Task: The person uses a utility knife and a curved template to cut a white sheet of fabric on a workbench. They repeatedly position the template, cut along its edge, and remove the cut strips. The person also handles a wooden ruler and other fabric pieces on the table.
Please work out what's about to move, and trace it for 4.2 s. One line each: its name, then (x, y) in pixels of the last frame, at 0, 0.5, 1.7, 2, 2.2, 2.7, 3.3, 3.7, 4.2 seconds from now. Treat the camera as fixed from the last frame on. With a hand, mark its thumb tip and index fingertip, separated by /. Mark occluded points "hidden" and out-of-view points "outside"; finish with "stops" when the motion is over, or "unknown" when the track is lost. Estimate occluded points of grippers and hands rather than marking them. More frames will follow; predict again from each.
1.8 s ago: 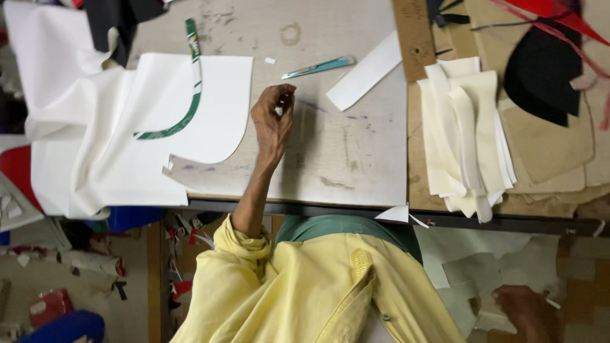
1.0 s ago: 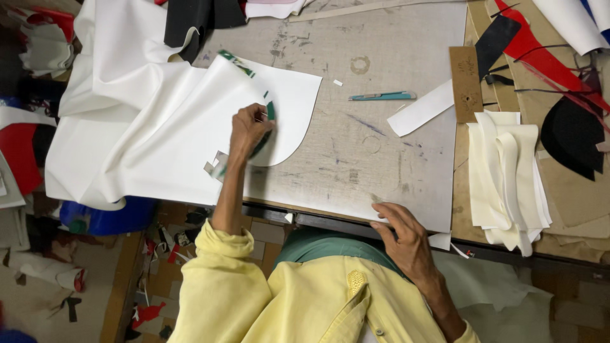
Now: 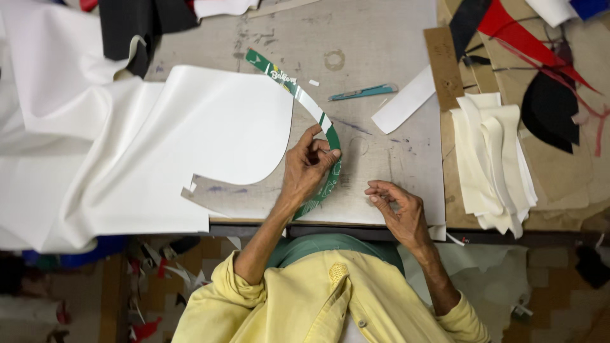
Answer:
green curved template: (325, 124) (237, 243) outside outside outside (293, 287) (282, 210) (330, 205) (354, 219)
gray cutting mat: (319, 110) (319, 110) (356, 129) (354, 107) (364, 99) (332, 99) (313, 108) (331, 100) (331, 106)
left hand: (338, 153)/(327, 126) (249, 244)/(224, 238) outside (295, 318)/(267, 291) (310, 280)/(280, 254) (317, 219)/(288, 197) (272, 133)/(266, 126) (253, 99)/(252, 87) (255, 118)/(261, 108)
right hand: (372, 199)/(371, 183) (343, 225)/(328, 200) (354, 213)/(359, 216) (369, 189)/(385, 199) (372, 183)/(391, 197) (363, 191)/(387, 201) (357, 195)/(359, 196) (368, 202)/(360, 203) (361, 204)/(355, 204)

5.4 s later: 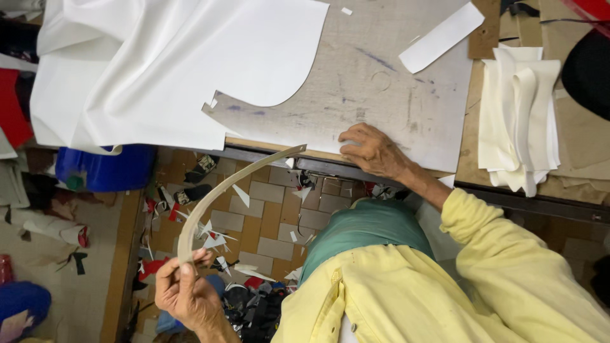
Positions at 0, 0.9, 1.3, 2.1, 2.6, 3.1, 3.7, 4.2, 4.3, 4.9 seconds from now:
beige curved template: (212, 195) (393, 1) (393, 27) stops
brown rectangular ruler template: (485, 27) (485, 27) (485, 27) (485, 27) (485, 27) (472, 33) (481, 16) (326, 133) (327, 138) (323, 129)
gray cutting mat: (367, 76) (340, 51) stops
left hand: (185, 263)/(184, 256) (345, 33)/(333, 14) (265, 110)/(267, 100) (260, 130)/(255, 119) (307, 125)/(314, 114) (306, 124)/(309, 114) (305, 126)/(309, 116) (315, 102)/(311, 100) (314, 105)/(310, 107) (302, 107)/(300, 112)
right hand: (344, 158)/(345, 153) (397, 113)/(403, 105) (378, 104)/(384, 104) (350, 131)/(351, 119) (472, 82)/(480, 60) (453, 60)/(491, 35) (492, 30)/(498, 27) (351, 139)/(352, 131) (359, 140)/(360, 129) (485, 184)/(508, 156)

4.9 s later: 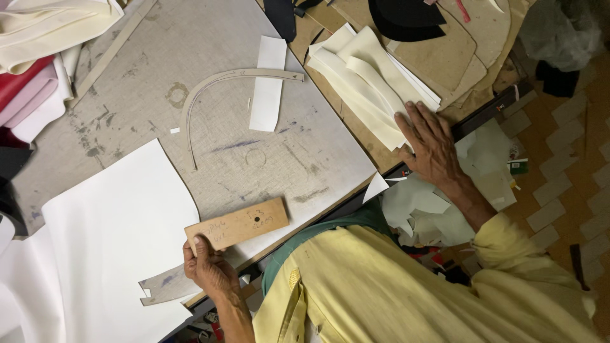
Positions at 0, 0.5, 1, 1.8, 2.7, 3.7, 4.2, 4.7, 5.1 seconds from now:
teal utility knife: outside outside outside outside outside outside outside outside (160, 69)
brown rectangular ruler template: (237, 225) (236, 233) (224, 212) (215, 209) (220, 218) (225, 207) stops
gray cutting mat: (186, 133) (186, 133) (186, 133) (242, 153) (216, 137) stops
stack of cream fabric strips: (372, 86) (385, 62) (374, 82) stops
white triangular scrap: (376, 187) (376, 187) (376, 187) (376, 187) (373, 199) hidden hidden hidden hidden
left hand: (196, 237)/(201, 240) (196, 248)/(201, 248) (193, 244)/(181, 235) (242, 263)/(238, 253) (251, 247)/(235, 233) (226, 184)/(213, 179) (223, 186)/(211, 181) (220, 188)/(208, 183) (197, 205)/(176, 192)
right hand: (404, 145)/(400, 112) (436, 69)/(441, 56) (397, 157)/(406, 138) (340, 229)/(331, 217) (375, 224)/(370, 210) outside outside outside (154, 10)/(160, 9)

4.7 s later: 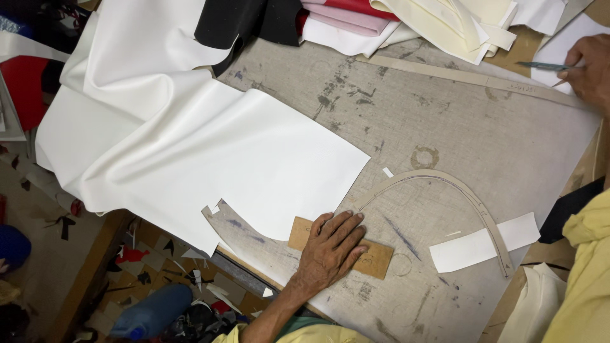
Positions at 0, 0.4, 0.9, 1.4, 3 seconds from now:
teal utility knife: (551, 67) (468, 145) (355, 253) (355, 243) (381, 246)
large white fabric sheet: (181, 133) (181, 133) (182, 148) (130, 117) (122, 72)
left hand: (366, 249)/(363, 230) (349, 252)/(347, 217) (234, 126)/(228, 119) (109, 142)/(110, 127) (273, 1)/outside
right hand: (544, 66)/(553, 61) (542, 120)/(546, 125) (380, 241)/(371, 242) (373, 242)/(370, 251) (382, 258)/(377, 266)

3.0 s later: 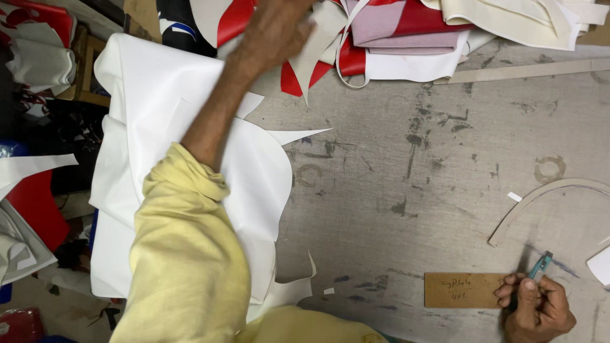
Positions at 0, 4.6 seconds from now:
left hand: (329, 45)/(331, 11) outside

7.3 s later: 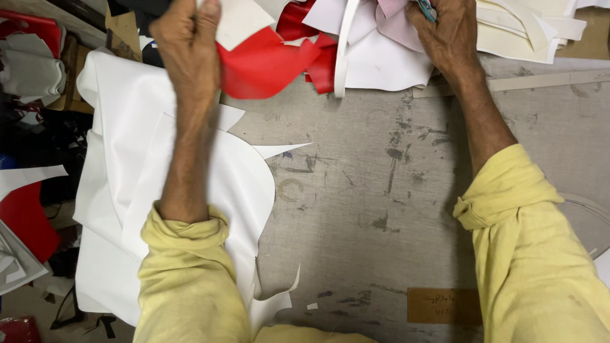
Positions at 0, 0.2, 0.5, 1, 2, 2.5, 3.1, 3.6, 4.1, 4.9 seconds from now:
teal utility knife: (427, 10) (429, 9) (432, 9) (502, 9) outside (474, 6) (476, 162) (505, 307) (600, 342) outside
brown rectangular ruler template: (448, 307) (448, 307) (448, 307) (448, 307) (448, 307) (448, 307) (448, 307) (456, 307) (539, 302) (599, 330)
large white fabric sheet: (167, 195) (167, 195) (167, 195) (167, 195) (167, 195) (167, 195) (167, 195) (172, 221) (163, 244) (235, 253)
red fabric piece with cream backing: (255, 55) (226, 76) (233, 94) (233, 94) (233, 94) (233, 94) (233, 94) (233, 94) (233, 94) hidden
folded pink and red fabric: (398, 21) (400, 20) (401, 16) (438, 24) (422, 17) (419, 22) (381, 73) hidden hidden hidden
smaller white fabric piece: (376, 57) (376, 57) (376, 57) (315, 34) (166, 25) (166, 25) (166, 25) (166, 25) (166, 25) hidden
left hand: (211, 1)/(215, 27) (191, 3)/(181, 27) (342, 50)/(326, 17) (230, 5)/outside outside unknown
right hand: (415, 6)/(417, 17) (415, 2)/(418, 18) outside/(423, 18) outside/(481, 14) outside outside/(444, 4) (460, 164)/(462, 152) (485, 329)/(507, 291) outside/(594, 337) (585, 228)/outside

